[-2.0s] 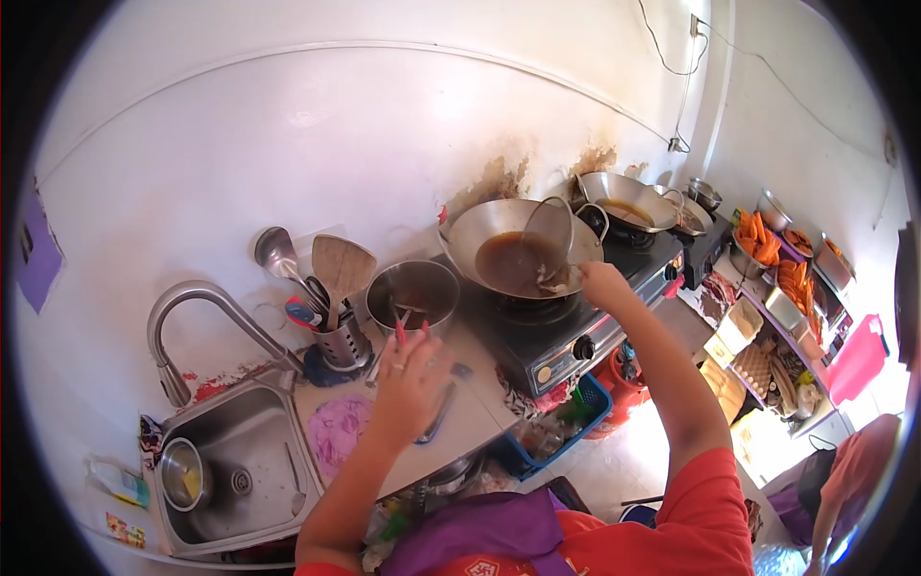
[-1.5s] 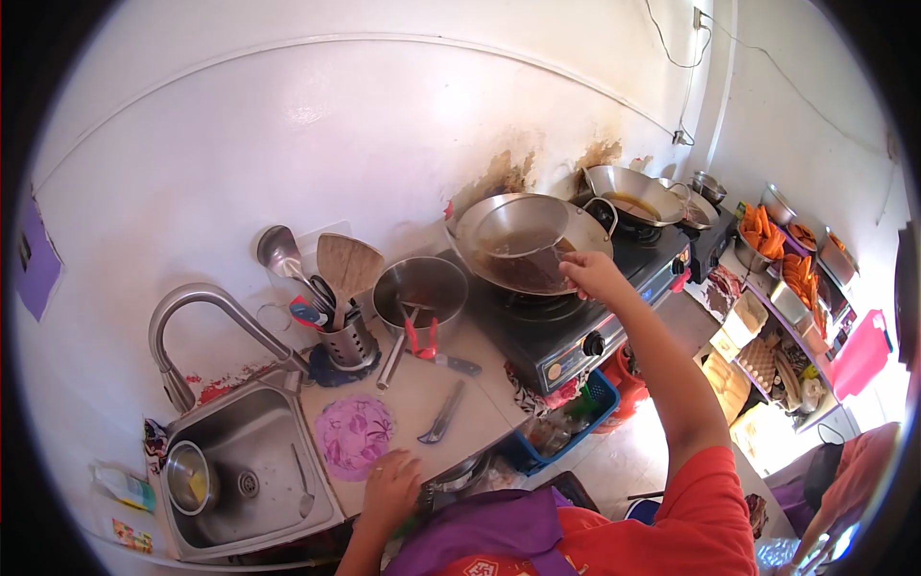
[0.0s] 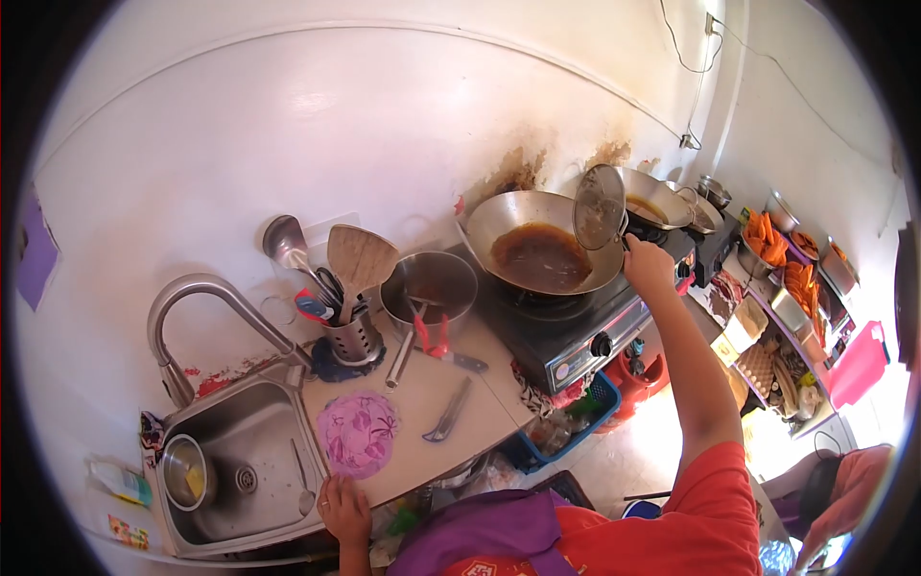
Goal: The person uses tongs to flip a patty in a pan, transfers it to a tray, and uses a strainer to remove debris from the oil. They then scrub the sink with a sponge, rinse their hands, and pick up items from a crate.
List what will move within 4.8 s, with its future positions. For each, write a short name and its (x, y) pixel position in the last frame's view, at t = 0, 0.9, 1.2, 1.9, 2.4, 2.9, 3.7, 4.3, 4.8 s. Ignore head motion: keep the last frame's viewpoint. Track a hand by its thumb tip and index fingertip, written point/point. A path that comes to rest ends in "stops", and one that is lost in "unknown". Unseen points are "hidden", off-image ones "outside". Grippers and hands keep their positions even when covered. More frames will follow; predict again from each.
large round mesh strainer: (599, 207) (576, 214) (597, 225) (546, 229) (574, 235) (552, 240) (434, 172) (255, 476) (247, 476)
left hand: (360, 493)/(346, 480) (359, 494)/(348, 481) (360, 495)/(349, 481) (360, 495)/(349, 482) (360, 493)/(350, 480) (356, 495)/(345, 483) (412, 525)/(409, 509) (399, 556)/(392, 538) (408, 550)/(400, 531)
right hand: (625, 254)/(627, 242) (616, 263)/(617, 245) (631, 275)/(631, 257) (596, 272)/(595, 260) (609, 277)/(611, 260) (608, 286)/(601, 277) (561, 318)/(545, 273) (324, 470)/(299, 465) (326, 467)/(303, 464)

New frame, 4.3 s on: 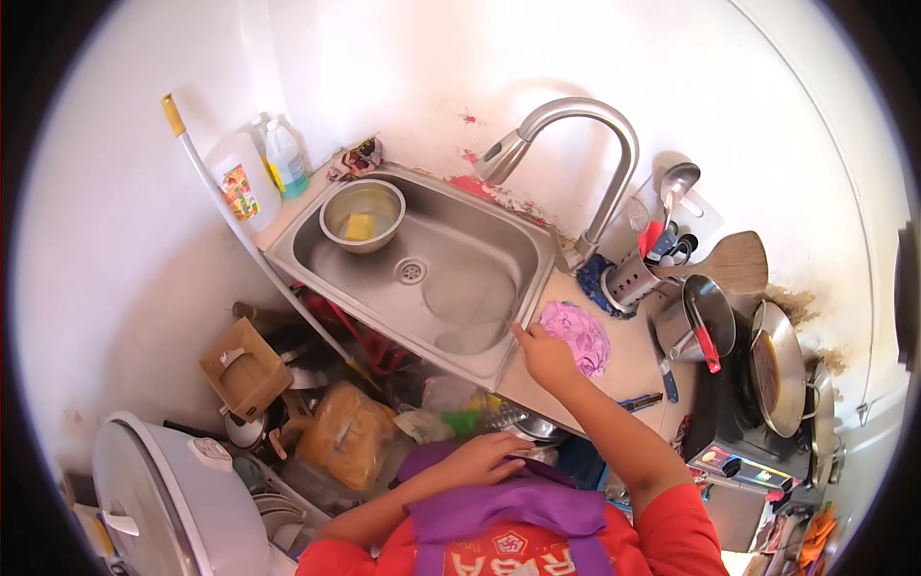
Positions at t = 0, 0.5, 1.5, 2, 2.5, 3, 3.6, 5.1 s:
large round mesh strainer: (469, 288) (465, 281) (457, 279) (468, 302) (745, 238) (717, 313) stops
left hand: (523, 465)/(533, 447) (527, 465)/(540, 446) (535, 465)/(543, 447) (540, 467)/(550, 449) (577, 483)/(587, 467) (589, 506)/(600, 490) (589, 465)/(592, 447) (441, 192)/(449, 197)
right hand: (532, 345)/(517, 321) (540, 346)/(526, 325) (528, 331)/(515, 315) (532, 339)/(529, 327) (791, 392)/(802, 352) (734, 379)/(743, 355) (701, 425)/(711, 392) (451, 188)/(445, 192)

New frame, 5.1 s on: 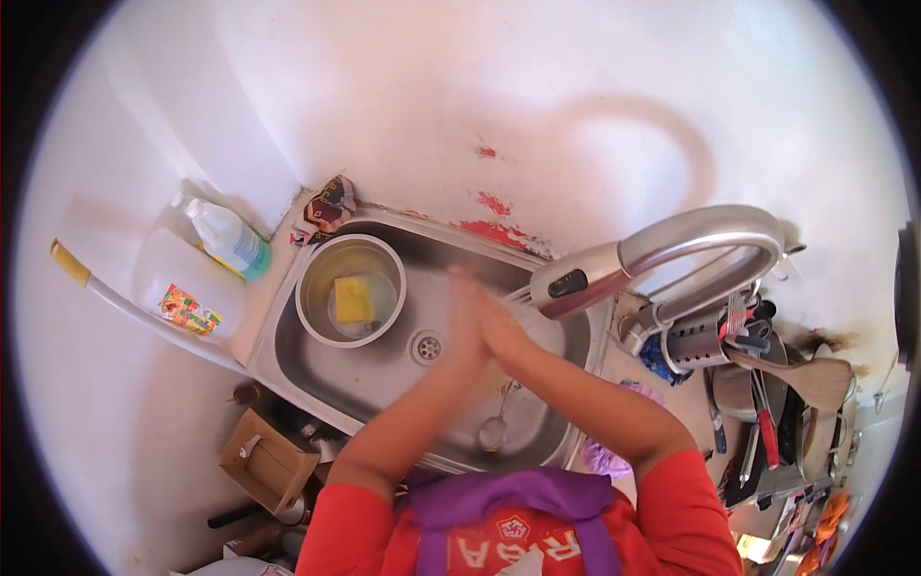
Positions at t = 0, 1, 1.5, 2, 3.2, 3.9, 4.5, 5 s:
yellow sponge: (353, 300) (353, 300) (353, 300) (372, 291) (611, 315) (578, 360) (570, 411) (612, 360)
pink patterned cloth: (616, 439) (616, 439) (616, 439) (616, 439) (616, 439) (616, 439) (619, 444) (638, 455)
left hand: (458, 279)/(467, 269) (480, 308)/(497, 299) (463, 319)/(469, 303) (366, 300)/(365, 284) (590, 330)/(604, 314) (575, 389)/(576, 369) (556, 438)/(571, 414) (600, 386)/(610, 365)
right hand: (476, 280)/(462, 271) (519, 284)/(504, 281) (547, 322)/(560, 299) (503, 348)/(497, 325) (602, 385)/(598, 368) (638, 407)/(637, 387) (613, 464)/(629, 443) (645, 469)/(661, 451)

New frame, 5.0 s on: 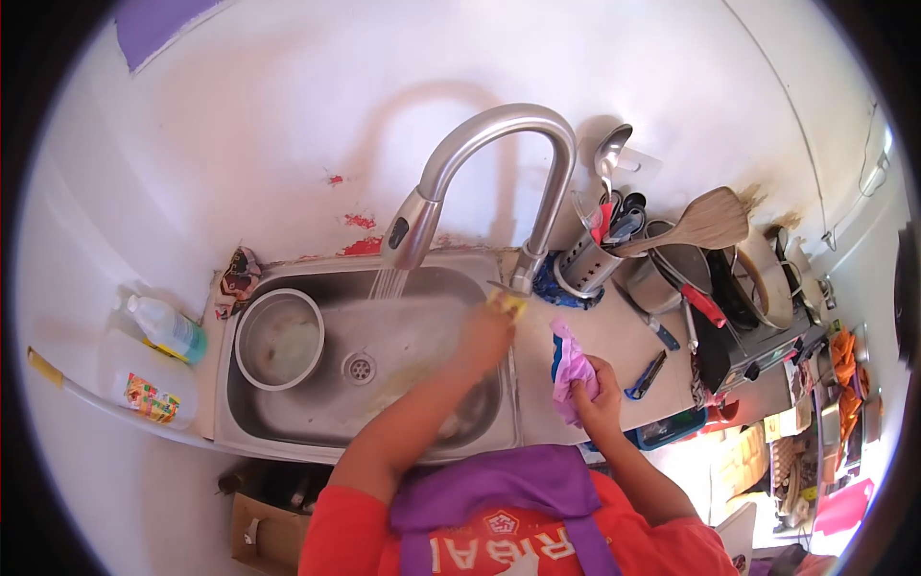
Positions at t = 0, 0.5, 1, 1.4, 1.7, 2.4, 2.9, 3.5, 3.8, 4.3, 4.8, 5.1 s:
yellow sponge: (508, 305) (576, 339) (441, 304) (455, 364) (475, 391) (480, 332) (498, 270) (440, 294) (412, 305) hidden hidden hidden
pink patterned cloth: (571, 373) (619, 354) (544, 355) (540, 324) (574, 334) (544, 347) (537, 346) (540, 346) (502, 341) stops
left hand: (510, 332)/(512, 312) (556, 363)/(568, 346) (435, 323)/(436, 316) (455, 378)/(459, 367) (465, 408)/(476, 391) (486, 357)/(478, 341) (492, 284)/(491, 265) (413, 274)/(412, 259) (413, 315)/(412, 309) (370, 302)/(386, 289) (373, 321)/(387, 318) (373, 341)/(389, 335)
right hand: (581, 380)/(588, 357) (622, 362)/(626, 350) (519, 388)/(527, 353) (525, 342)/(529, 313) (562, 352)/(569, 324) (523, 403)/(520, 368) (523, 399)/(520, 366) (523, 397)/(521, 366) (440, 329)/(430, 309) (371, 305)/(371, 288) (412, 270)/(407, 260) (352, 275)/(340, 266)

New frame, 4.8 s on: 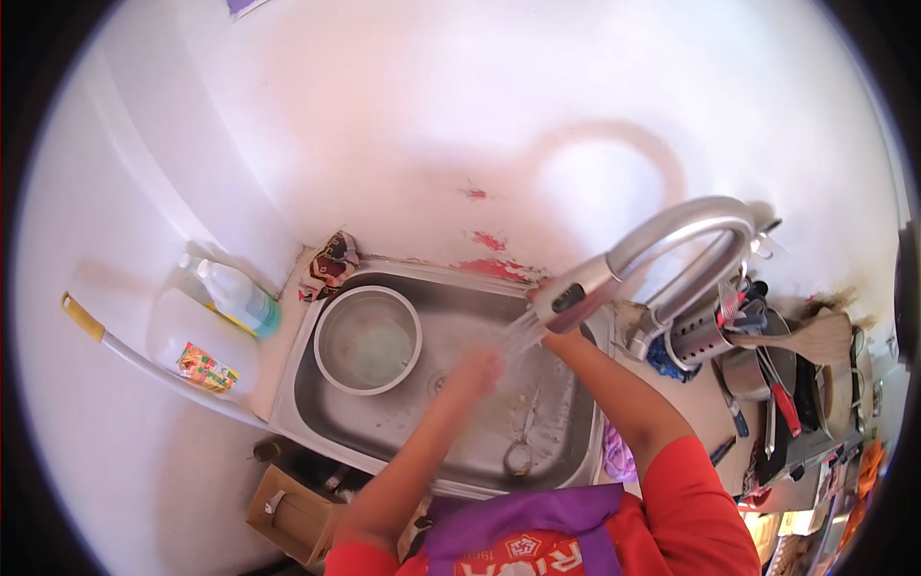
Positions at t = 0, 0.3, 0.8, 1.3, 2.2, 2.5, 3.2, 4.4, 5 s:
small metal ladle: (518, 458) (518, 458) (518, 458) (518, 458) (517, 457) (524, 446) (442, 327) stops
left hand: (483, 354)/(495, 351) (475, 371)/(490, 366) (466, 384)/(479, 376) (453, 392)/(461, 385) (526, 407)/(535, 396) (501, 397)/(501, 391) (497, 327)/(517, 314) (458, 375)/(459, 367) (453, 367)/(457, 358)
right hand: (529, 303)/(526, 290) (466, 295)/(455, 281) (497, 304)/(482, 289) (515, 346)/(512, 329) (504, 310)/(504, 320) (512, 322)/(508, 330) (497, 307)/(487, 305) (522, 279)/(516, 282) (467, 425)/(461, 394)

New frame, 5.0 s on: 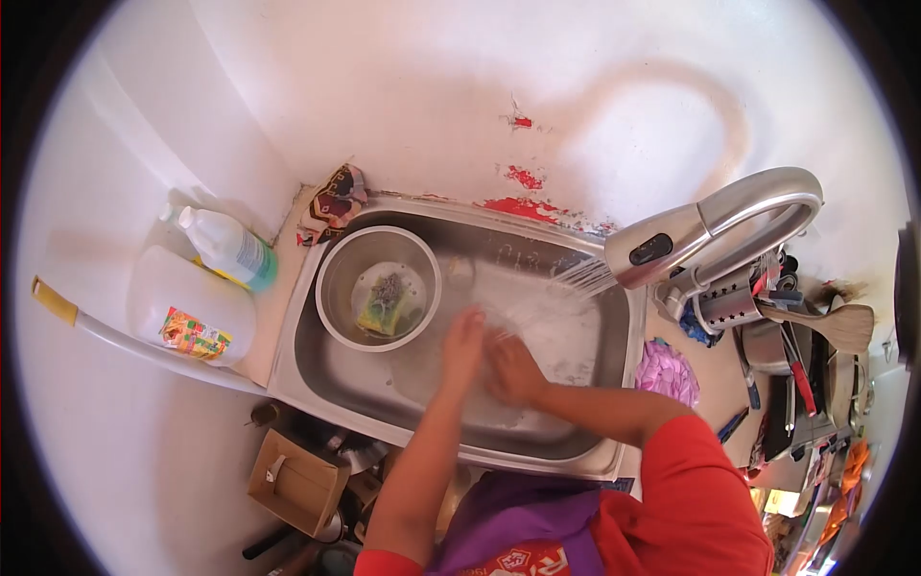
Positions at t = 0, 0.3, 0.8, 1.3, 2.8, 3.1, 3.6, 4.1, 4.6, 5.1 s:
small metal ladle: (459, 272) (459, 272) (459, 272) hidden (415, 279) (393, 280) (393, 280) (393, 280) (393, 280) hidden
left hand: (478, 318)/(480, 308) (487, 318)/(487, 306) (507, 333)/(506, 327) (489, 319)/(485, 311) (482, 325)/(484, 320) (490, 300)/(515, 299) (483, 294)/(518, 293) (486, 299)/(509, 286) (512, 303)/(522, 310) (566, 366)/(579, 319)
right hand: (488, 382)/(482, 347) (496, 329)/(494, 297) (465, 407)/(450, 381) (463, 328)/(463, 307) (455, 305)/(448, 297) (510, 289)/(504, 288) (497, 321)/(500, 304) (494, 302)/(489, 300) (619, 330)/(611, 321) (641, 347)/(639, 315)

